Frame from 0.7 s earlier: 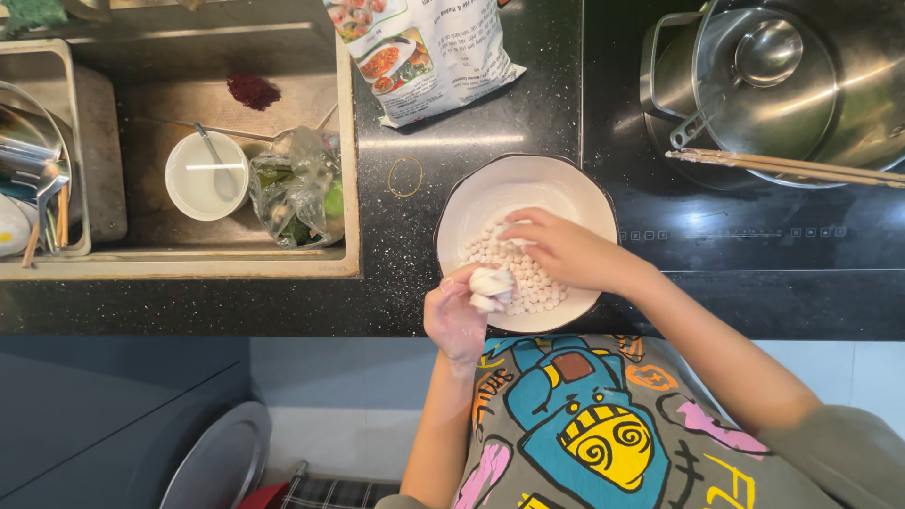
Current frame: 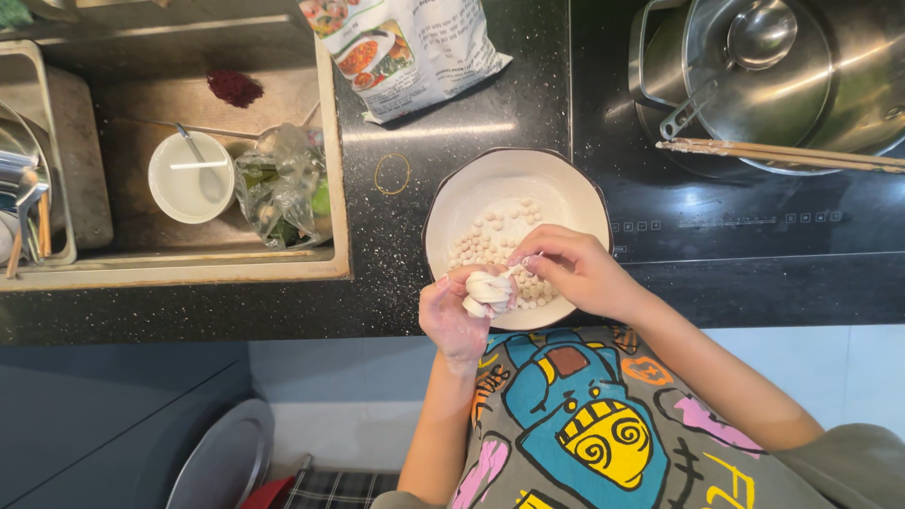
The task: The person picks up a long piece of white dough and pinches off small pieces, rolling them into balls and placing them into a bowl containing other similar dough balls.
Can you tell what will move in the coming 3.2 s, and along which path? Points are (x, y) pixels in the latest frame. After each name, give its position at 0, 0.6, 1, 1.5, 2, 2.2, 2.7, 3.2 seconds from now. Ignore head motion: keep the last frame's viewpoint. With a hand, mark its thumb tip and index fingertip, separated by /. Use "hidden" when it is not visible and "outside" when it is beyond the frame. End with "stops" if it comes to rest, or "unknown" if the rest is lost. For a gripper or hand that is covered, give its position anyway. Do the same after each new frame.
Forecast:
left hand: (441, 279)/(496, 275) (448, 281)/(501, 276) (446, 278)/(502, 278) (436, 269)/(494, 276) (432, 266)/(470, 304) (435, 267)/(482, 283) (438, 265)/(485, 273) (439, 262)/(495, 271)

